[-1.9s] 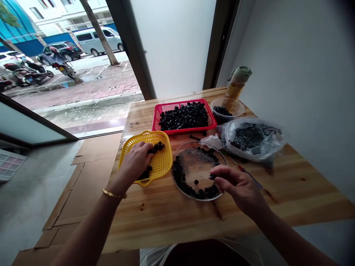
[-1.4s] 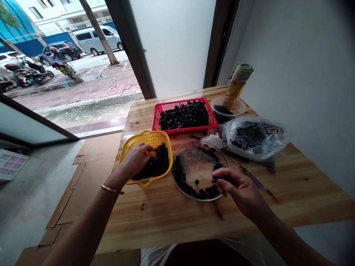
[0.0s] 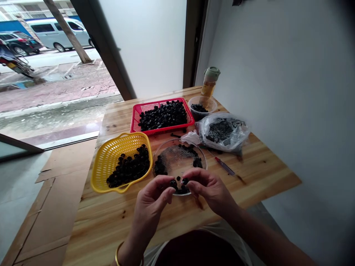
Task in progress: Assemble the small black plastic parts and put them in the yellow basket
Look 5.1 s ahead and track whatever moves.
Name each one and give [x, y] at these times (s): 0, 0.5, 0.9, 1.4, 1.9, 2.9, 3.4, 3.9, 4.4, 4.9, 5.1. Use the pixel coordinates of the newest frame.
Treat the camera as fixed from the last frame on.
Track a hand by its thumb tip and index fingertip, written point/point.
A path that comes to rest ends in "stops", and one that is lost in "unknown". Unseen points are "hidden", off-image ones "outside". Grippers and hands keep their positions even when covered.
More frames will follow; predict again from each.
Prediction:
black plastic oval housing: [173, 183] [176, 183] [179, 182] [175, 180] [176, 183] [174, 186] [173, 191] [182, 200] stops
left hand: [174, 186]/[173, 179] [179, 187]/[177, 183] [179, 187]/[182, 178] [175, 183]/[176, 177] [177, 187]/[176, 178] [174, 191]/[173, 183] [172, 196]/[173, 189] [179, 201]/[183, 196] [181, 205]/[186, 198] [181, 200]/[185, 193] [181, 204]/[185, 196]
right hand: [187, 183]/[182, 179] [189, 181]/[185, 179] [188, 179]/[184, 178] [187, 181]/[184, 178] [183, 185]/[179, 183] [179, 191]/[175, 186] [176, 193]/[171, 190] [183, 208]/[180, 197] [182, 208]/[186, 201] [185, 202]/[184, 200] [186, 204]/[186, 202]

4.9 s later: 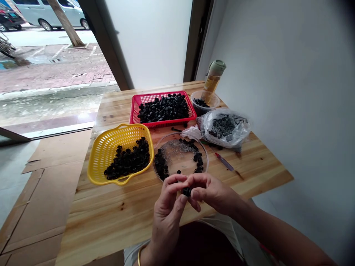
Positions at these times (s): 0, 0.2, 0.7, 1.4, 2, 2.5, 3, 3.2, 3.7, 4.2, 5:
left hand: [184, 193]/[188, 187] [185, 197]/[189, 190] [180, 195]/[184, 188] [181, 196]/[181, 186] [180, 192]/[176, 184] [181, 194]/[177, 185] [180, 195]/[178, 187] [180, 195]/[178, 187] [183, 198]/[184, 189] [181, 195]/[180, 186] [183, 197]/[180, 188]
right hand: [191, 195]/[187, 193] [192, 197]/[189, 195] [185, 199]/[181, 195] [189, 196]/[184, 190] [189, 194]/[186, 187] [190, 197]/[184, 189] [187, 199]/[181, 190] [188, 199]/[183, 190] [203, 192]/[197, 185] [195, 195]/[194, 187] [193, 199]/[188, 196]

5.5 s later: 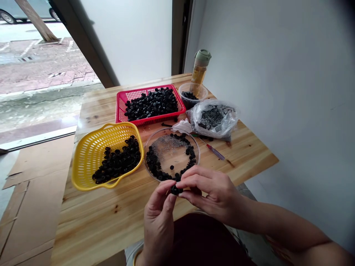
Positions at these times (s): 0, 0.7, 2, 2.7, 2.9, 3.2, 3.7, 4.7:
black plastic oval housing: [176, 190] [176, 192] [180, 196] hidden hidden hidden hidden hidden
small black plastic plunger: hidden hidden hidden hidden hidden hidden [188, 133] [193, 151]
left hand: [172, 193]/[171, 185] [174, 196]/[175, 189] [179, 197]/[183, 190] [158, 183]/[163, 171] [165, 170]/[170, 165] [161, 158]/[168, 155] [165, 152]/[168, 152] [167, 153]/[171, 154]
right hand: [182, 194]/[177, 191] [179, 196]/[177, 195] [185, 197]/[183, 199] [173, 118]/[175, 121] [161, 97]/[161, 96] [170, 147]/[165, 148] [189, 137]/[183, 136] [197, 153]/[193, 150]

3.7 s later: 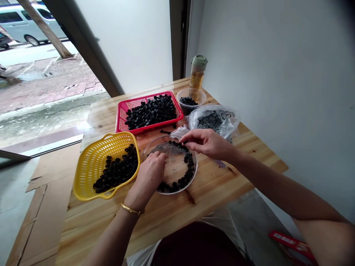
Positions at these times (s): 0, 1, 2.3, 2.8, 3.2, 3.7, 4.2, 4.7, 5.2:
small black plastic plunger: [183, 143] [188, 161] [185, 169] [180, 176] [177, 171] [171, 178] [172, 184] [175, 181] [175, 184]
black plastic oval housing: hidden hidden hidden hidden hidden [142, 176] [161, 183] [164, 184] [166, 186]
left hand: [163, 160]/[167, 160] [165, 161]/[170, 162] [182, 170]/[177, 162] [175, 179]/[175, 171] [119, 173]/[121, 171] [143, 179]/[147, 172] [164, 186]/[166, 177] [165, 187]/[171, 178] [165, 189]/[166, 181]
right hand: [184, 146]/[178, 146] [191, 163]/[188, 160] [186, 174]/[185, 165] [180, 181]/[179, 176] [177, 175]/[178, 170] [170, 182]/[171, 176] [172, 190]/[171, 184] [177, 186]/[178, 179] [174, 189]/[175, 182]

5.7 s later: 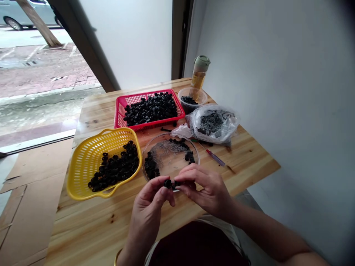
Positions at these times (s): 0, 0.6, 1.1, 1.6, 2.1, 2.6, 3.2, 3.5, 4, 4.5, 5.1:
black plastic oval housing: [168, 183] [169, 186] [167, 189] [165, 190] [173, 200] [175, 204] hidden hidden hidden hidden hidden
left hand: [166, 186]/[168, 179] [170, 189]/[171, 182] [167, 192]/[169, 185] [165, 192]/[168, 187] [170, 201]/[175, 195] [172, 206]/[178, 199] [158, 177]/[162, 167] [165, 169]/[168, 165] [169, 155]/[171, 157] [166, 155]/[169, 157] [173, 159]/[174, 164]
right hand: [180, 186]/[175, 183] [174, 191]/[170, 189] [172, 195]/[167, 194] [171, 195]/[161, 189] [177, 207]/[174, 188] [179, 209]/[176, 204] [166, 112]/[164, 113] [164, 120]/[161, 116] [186, 157]/[185, 158] [193, 157]/[191, 154] [195, 163]/[193, 158]

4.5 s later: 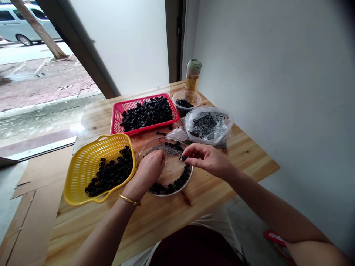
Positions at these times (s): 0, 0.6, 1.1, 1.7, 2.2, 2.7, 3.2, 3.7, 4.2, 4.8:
small black plastic plunger: [183, 158] [185, 162] [182, 169] [167, 177] [162, 184] [168, 178] [166, 185] [169, 184] [167, 188] [158, 197]
black plastic oval housing: hidden hidden hidden hidden hidden hidden [143, 180] [161, 187] [153, 190] [154, 197]
left hand: [161, 158]/[164, 161] [168, 163]/[169, 168] [171, 166]/[172, 164] [163, 175]/[163, 175] [160, 187]/[161, 188] [118, 164]/[116, 166] [140, 180]/[144, 174] [161, 189]/[162, 184] [153, 195]/[154, 187] [154, 202]/[153, 192]
right hand: [183, 161]/[182, 158] [184, 167]/[184, 162] [182, 172]/[181, 167] [167, 181]/[168, 176] [163, 189]/[162, 183] [168, 179]/[168, 176] [166, 188]/[163, 184] [171, 185]/[168, 182] [167, 192]/[165, 188] [158, 201]/[154, 200]

